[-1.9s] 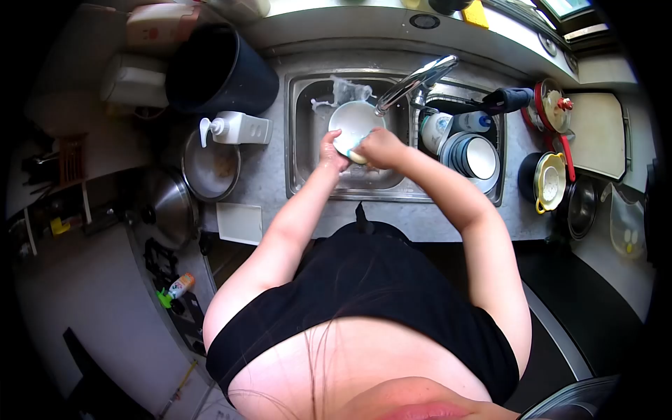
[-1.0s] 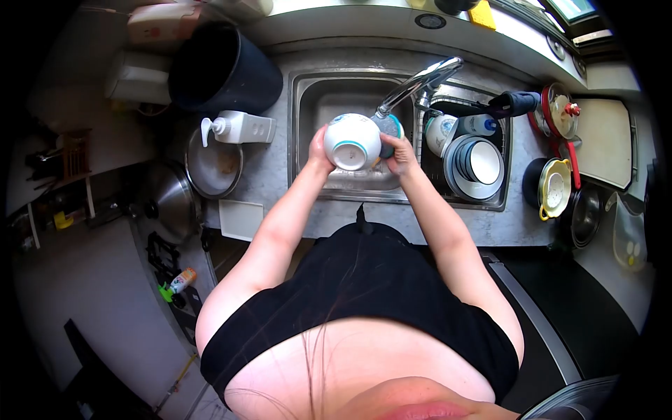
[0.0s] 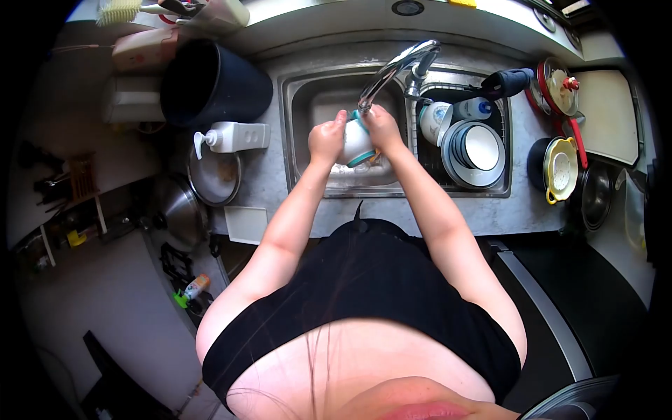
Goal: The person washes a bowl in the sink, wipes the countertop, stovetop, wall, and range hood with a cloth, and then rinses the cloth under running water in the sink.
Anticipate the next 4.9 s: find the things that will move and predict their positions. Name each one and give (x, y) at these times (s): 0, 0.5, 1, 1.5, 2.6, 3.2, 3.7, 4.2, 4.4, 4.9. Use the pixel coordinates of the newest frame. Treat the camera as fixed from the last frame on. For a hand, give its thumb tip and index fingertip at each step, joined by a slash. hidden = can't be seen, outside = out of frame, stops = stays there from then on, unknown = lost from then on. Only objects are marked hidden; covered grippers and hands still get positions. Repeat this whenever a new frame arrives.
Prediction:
white bowl with teal trim: (356, 141) (363, 133) (360, 129) (368, 122) (370, 128) (354, 124) (359, 114) (359, 123) (352, 120) (381, 133)
teal and yellow sponge: (361, 120) (391, 124) (396, 117) (410, 116) (421, 153) (432, 158) stops
left hand: (343, 114)/(340, 133) (327, 108)/(344, 112) (332, 104)/(353, 108) (352, 98)/(362, 102) (365, 108)/(368, 113) (353, 125)/(355, 126) (347, 110)/(354, 109) (355, 154)/(350, 152) (346, 153)/(341, 150) (366, 128)/(367, 103)
right hand: (360, 116)/(360, 114) (390, 110)/(381, 109) (396, 107)/(403, 105) (404, 116)/(421, 102) (419, 148)/(427, 141) (342, 109)/(341, 99) (375, 104)/(357, 98) (377, 127)/(371, 139) (368, 134)/(365, 127) (396, 145)/(394, 140)

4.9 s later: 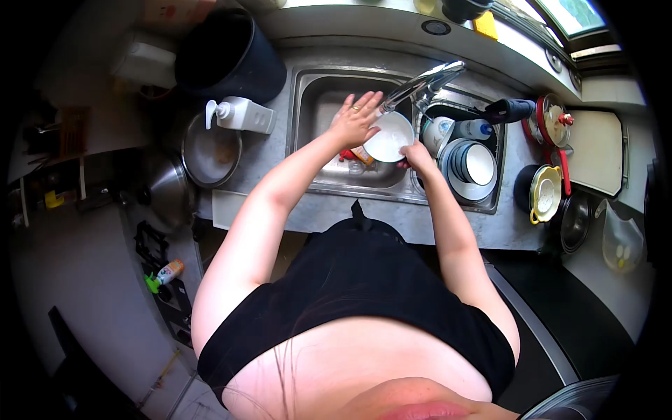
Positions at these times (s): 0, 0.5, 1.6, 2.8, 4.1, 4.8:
white bowl with teal trim: (388, 136) (391, 143) (373, 126) (365, 123) (370, 126) (339, 121)
left hand: (378, 129)/(385, 105) (387, 118)/(383, 96) (357, 140)/(365, 136) (351, 122)/(370, 120) (355, 137)/(357, 119) (335, 125)/(320, 119)
right hand: (401, 150)/(400, 145) (402, 161)/(400, 160) (386, 133)/(385, 124) (373, 114)/(383, 99) (380, 142)/(382, 143) (415, 178)/(420, 173)

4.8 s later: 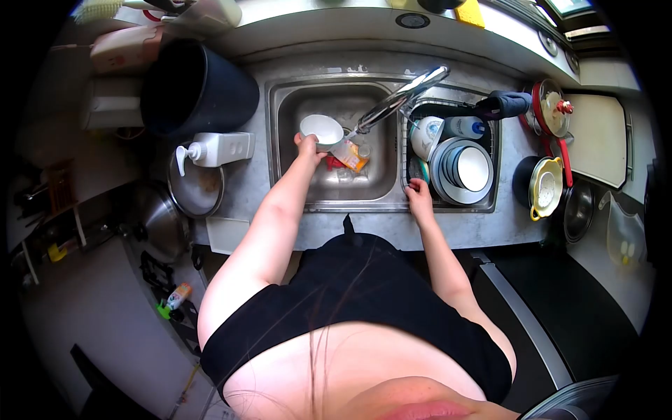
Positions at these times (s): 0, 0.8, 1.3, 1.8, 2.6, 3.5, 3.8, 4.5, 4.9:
purple and dark gray cloth: (503, 104) (503, 104) (502, 106) (512, 116) (565, 182) (220, 327) (242, 384) (281, 413) (261, 413)
chrome faucet handle: (406, 106) (406, 106) (406, 106) (416, 108) (439, 155) hidden hidden hidden hidden
left hand: (317, 139)/(301, 132) (307, 139)/(304, 140) (330, 157)/(330, 149) (412, 100)/(419, 117) (358, 193)/(364, 168) (239, 357)/(224, 335) (256, 412)/(240, 394) outside outside
right hand: (406, 187)/(411, 180) (436, 169)/(445, 153) (512, 107)/(517, 114) (541, 148)/(550, 144) (589, 187)/(593, 162) (268, 360)/(231, 358) (265, 395)/(253, 396) (262, 419)/(264, 419) (238, 413)/(241, 413)

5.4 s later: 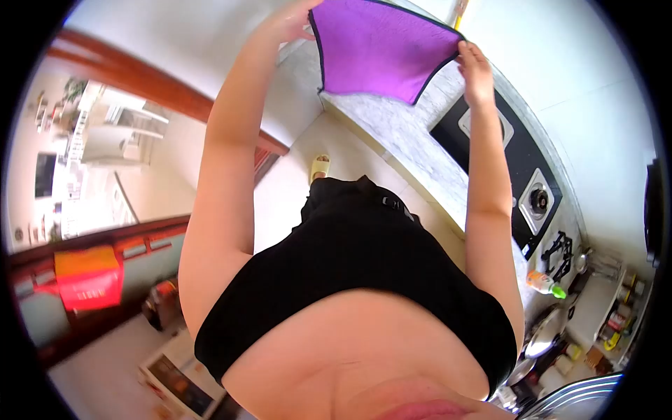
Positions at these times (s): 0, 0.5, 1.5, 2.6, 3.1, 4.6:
purple and dark gray cloth: (378, 50) (344, 70) (342, 80) (422, 34) (394, 13) (432, 41)
left hand: outside/(331, 7) (301, 69)/(306, 74) (331, 81)/(340, 68) (330, 40)/(330, 29) (329, 58)/(329, 45) (329, 56)/(328, 42)
right hand: (460, 44)/(455, 47) (369, 117)/(371, 118) (333, 88)/(345, 74) (433, 28)/(436, 29) (388, 7)/outside (428, 35)/(438, 31)

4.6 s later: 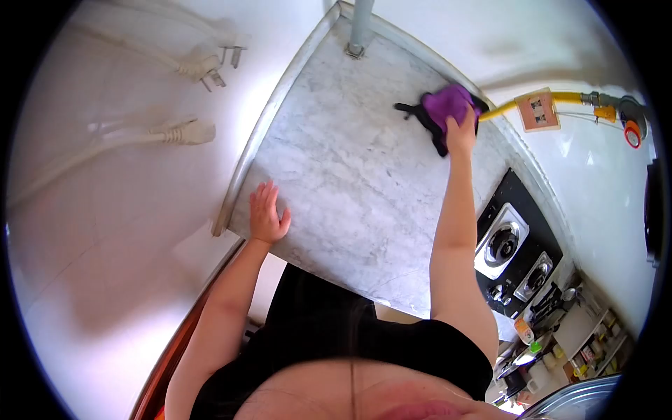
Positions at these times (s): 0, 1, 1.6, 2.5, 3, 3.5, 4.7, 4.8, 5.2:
purple and dark gray cloth: (447, 112) (329, 29) (333, 32) (322, 112) (506, 160) (467, 197) (434, 68) (455, 86) (504, 60)
right hand: (447, 116)/(462, 99) (328, 18)/(344, 16) (331, 24)/(349, 18) (316, 125)/(316, 106) (504, 157)/(516, 154) (476, 194)/(483, 188) (438, 78)/(431, 59) (459, 96)/(460, 78) (525, 69)/(539, 70)

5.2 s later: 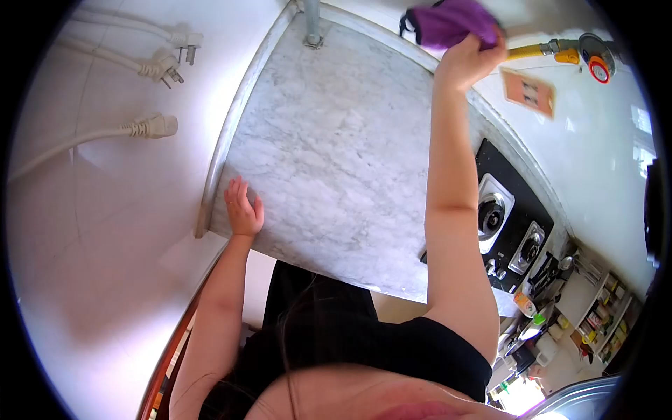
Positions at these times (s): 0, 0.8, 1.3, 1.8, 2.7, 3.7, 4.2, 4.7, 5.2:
purple and dark gray cloth: (454, 25) (509, 127) (478, 136) (453, 179) (422, 227) (427, 298) (354, 271) (466, 299) (495, 299)
left hand: (258, 198)/(245, 182) (258, 197)/(248, 181) (261, 197)/(251, 181) (259, 198)/(249, 182) (259, 202)/(247, 186) (254, 282)/(244, 269) (272, 288)/(263, 275) (368, 303)/(372, 291) (424, 309)/(433, 297)
right hand: (476, 30)/(492, 29) (522, 130)/(529, 130) (467, 146)/(480, 143) (455, 175)/(471, 167) (408, 230)/(429, 216) (433, 293)/(445, 287) (336, 280)/(343, 262) (462, 299)/(471, 291) (497, 294)/(504, 296)

